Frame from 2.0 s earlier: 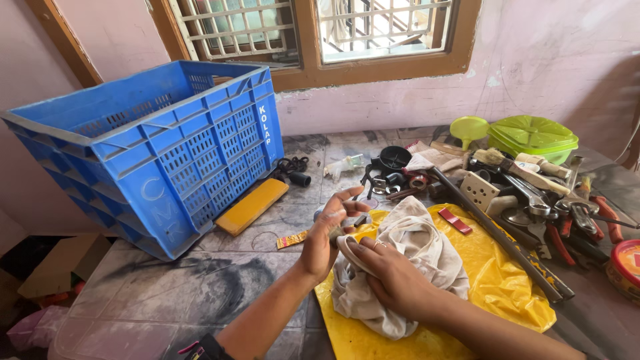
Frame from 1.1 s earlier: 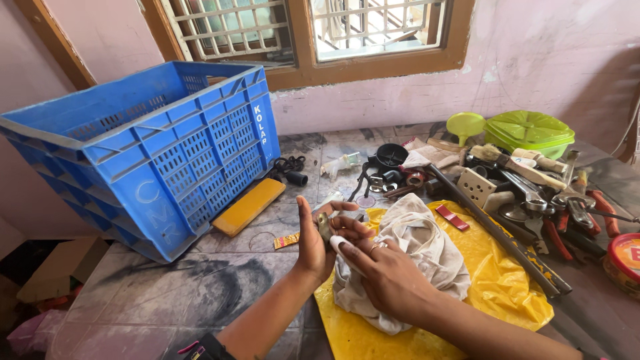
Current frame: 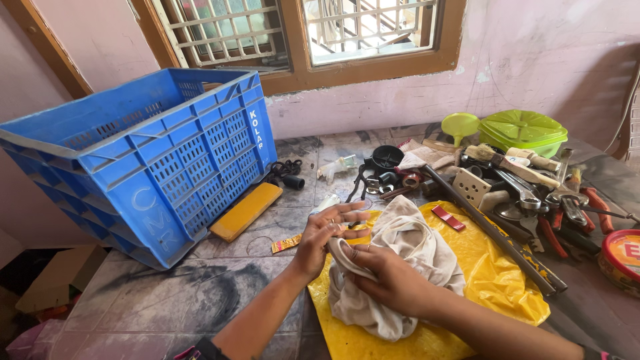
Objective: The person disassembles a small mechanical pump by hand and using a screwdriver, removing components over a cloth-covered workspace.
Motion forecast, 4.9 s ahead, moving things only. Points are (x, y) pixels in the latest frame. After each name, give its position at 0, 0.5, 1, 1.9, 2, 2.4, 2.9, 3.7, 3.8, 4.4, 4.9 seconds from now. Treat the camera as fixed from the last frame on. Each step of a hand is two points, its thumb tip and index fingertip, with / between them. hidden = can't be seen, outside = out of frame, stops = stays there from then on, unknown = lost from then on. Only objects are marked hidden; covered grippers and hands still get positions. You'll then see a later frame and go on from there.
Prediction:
white cloth rag: (402, 262) (424, 253) (421, 263) (421, 263) (421, 263) (421, 263) (417, 250) (446, 253) (445, 256) (416, 270) (399, 242)
small round metal plate: (336, 234) (339, 231) (359, 224) (480, 150) (495, 152) hidden hidden hidden hidden hidden hidden
small shiny metal bracket: (355, 216) (355, 216) (355, 216) (355, 216) (355, 216) (355, 216) (360, 212) (371, 203) (365, 208) (335, 215) (341, 224)
left hand: (337, 223)/(358, 207) (335, 210)/(357, 229) (308, 197)/(347, 193) (381, 247)/(393, 240) (384, 258)/(395, 248) (368, 234)/(380, 242) (351, 184)/(352, 169) (373, 196)/(375, 191) (361, 201)/(364, 193) (325, 202)/(337, 194) (335, 201)/(351, 207)
right hand: (355, 280)/(341, 252) (361, 263)/(355, 230) (359, 260)/(368, 212) (488, 152)/(480, 149) (501, 157)/(494, 149) (439, 197)/(426, 184) (368, 298)/(368, 287) (382, 251)/(397, 257) (377, 252)/(392, 256) (382, 248)/(384, 244) (403, 185)/(397, 198)

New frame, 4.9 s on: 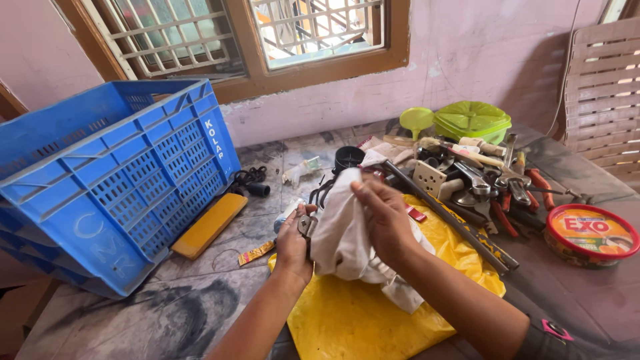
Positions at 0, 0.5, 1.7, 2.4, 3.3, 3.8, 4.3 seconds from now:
white cloth rag: (358, 240) (364, 248) (385, 239) stops
right hand: (358, 183)/(355, 196) (349, 196)/(341, 197) (325, 246)/(319, 242) (316, 244)/(326, 229) (320, 243)/(314, 226) (317, 247)/(312, 228) (324, 254)/(315, 234)

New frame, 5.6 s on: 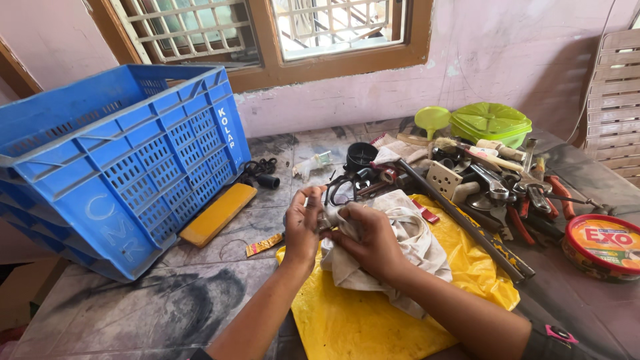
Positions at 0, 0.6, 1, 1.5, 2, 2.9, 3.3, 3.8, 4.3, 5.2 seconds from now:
white cloth rag: (398, 245) (398, 243) (390, 248) (389, 249) (386, 256) (376, 255) (388, 251) (387, 256) (380, 266) (368, 279)
small shiny metal bracket: (324, 222) (312, 229) (315, 229) (315, 236) (330, 244) (316, 230) (299, 221) (300, 229) (306, 234) (284, 206)
left hand: (314, 190)/(325, 190) (262, 193)/(312, 202) (272, 190)/(322, 201) (291, 191)/(325, 205) (319, 206)/(327, 211) (270, 206)/(317, 205) (256, 202)/(300, 195) (281, 228)/(308, 197) (294, 242)/(318, 212) (235, 178)/(283, 178)
right hand: (329, 235)/(339, 222) (329, 252)/(326, 245) (327, 243)/(324, 234) (316, 255)/(317, 237) (330, 259)/(319, 249) (335, 222)/(333, 232) (323, 251)/(327, 237) (315, 261)/(313, 244) (327, 271)/(317, 251) (316, 272)/(312, 258)

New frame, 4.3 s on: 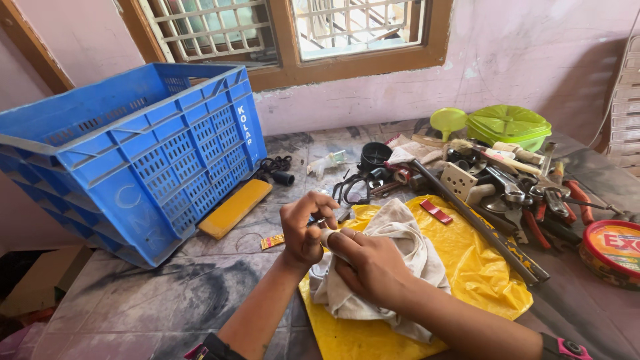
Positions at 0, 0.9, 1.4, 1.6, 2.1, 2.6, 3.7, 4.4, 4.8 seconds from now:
white cloth rag: (392, 262) (379, 274) (385, 272) (385, 272) (385, 272) (408, 264) (404, 260) stops
small shiny metal bracket: (322, 226) (299, 200) (387, 200) (459, 148) hidden hidden hidden hidden hidden
white and blue cylindrical pump: (314, 205) (314, 205) (314, 205) (314, 205) (314, 205) (315, 183) (339, 207) (336, 200) (358, 210)
left hand: (311, 232)/(333, 206) (253, 172)/(298, 173) (332, 194)/(352, 195) (368, 215)/(367, 210) (316, 191)/(316, 185) (320, 202)/(300, 179) (317, 189)/(330, 202) (304, 185)/(319, 200) (351, 198)/(346, 209)
right hand: (340, 264)/(331, 244) (329, 264)/(326, 251) (373, 206)/(374, 201) (442, 154)/(454, 152) (401, 186)/(398, 175) (364, 261)/(373, 254) (353, 235)/(349, 209) (350, 224)/(353, 189) (373, 196)/(383, 227)

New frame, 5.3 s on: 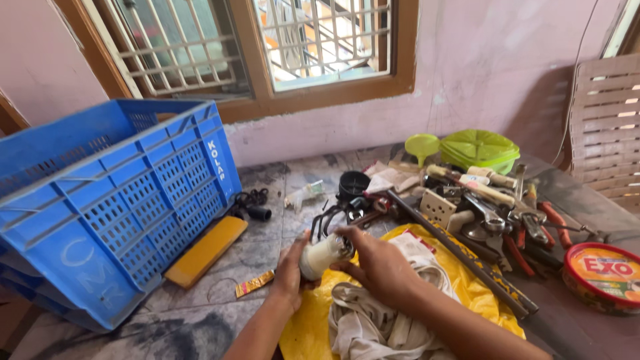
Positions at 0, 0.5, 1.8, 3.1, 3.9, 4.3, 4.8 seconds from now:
white cloth rag: (390, 310) (390, 311) (386, 301) (408, 289) (400, 313) stops
white and blue cylindrical pump: (323, 255) (318, 249) (305, 242) (346, 276) (337, 273) stops
left hand: (304, 232)/(313, 249) (338, 250)/(333, 239) (331, 255)/(325, 248) (372, 302)/(368, 285) (358, 283)/(348, 256) (357, 288)/(353, 266) (359, 291)/(354, 267)
right hand: (334, 265)/(339, 229) (341, 290)/(360, 286) (404, 234)/(395, 229) (421, 201)/(417, 187) (356, 284)/(349, 252) stops

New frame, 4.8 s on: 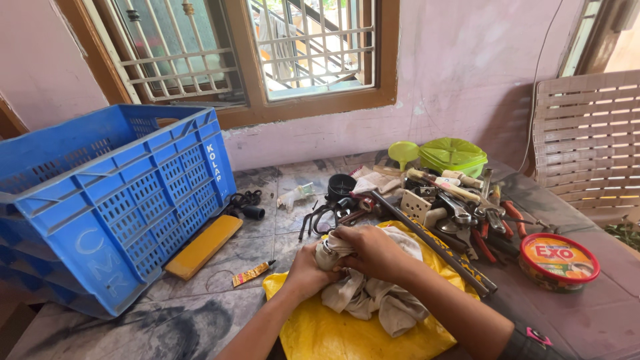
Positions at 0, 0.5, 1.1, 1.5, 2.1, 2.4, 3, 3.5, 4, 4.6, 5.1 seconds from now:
white cloth rag: (375, 285) (376, 284) (376, 284) (375, 283) (377, 284) (377, 284) (380, 284) (358, 288) (363, 295) stops
white and blue cylindrical pump: (328, 255) (324, 250) (318, 247) (315, 247) (315, 246) (320, 249) (278, 235) (309, 254) (321, 252) (359, 270) (346, 268)
left hand: (344, 272)/(340, 252) (341, 265)/(329, 250) (339, 257)/(334, 241) (343, 248)/(324, 235) (332, 249)/(320, 234) (340, 256)/(325, 240) (293, 213)/(277, 208) (321, 232)/(319, 231) (343, 244)/(332, 229) (371, 286)/(367, 253) (364, 281)/(360, 253)
right hand: (343, 264)/(333, 235) (338, 258)/(344, 233) (333, 256)/(327, 241) (344, 234)/(350, 232) (331, 250)/(331, 244) (336, 253)/(338, 247) (336, 287)/(362, 267) (314, 311)/(331, 290) (516, 211)/(520, 212) (505, 240)/(514, 222) (504, 244)/(516, 234)

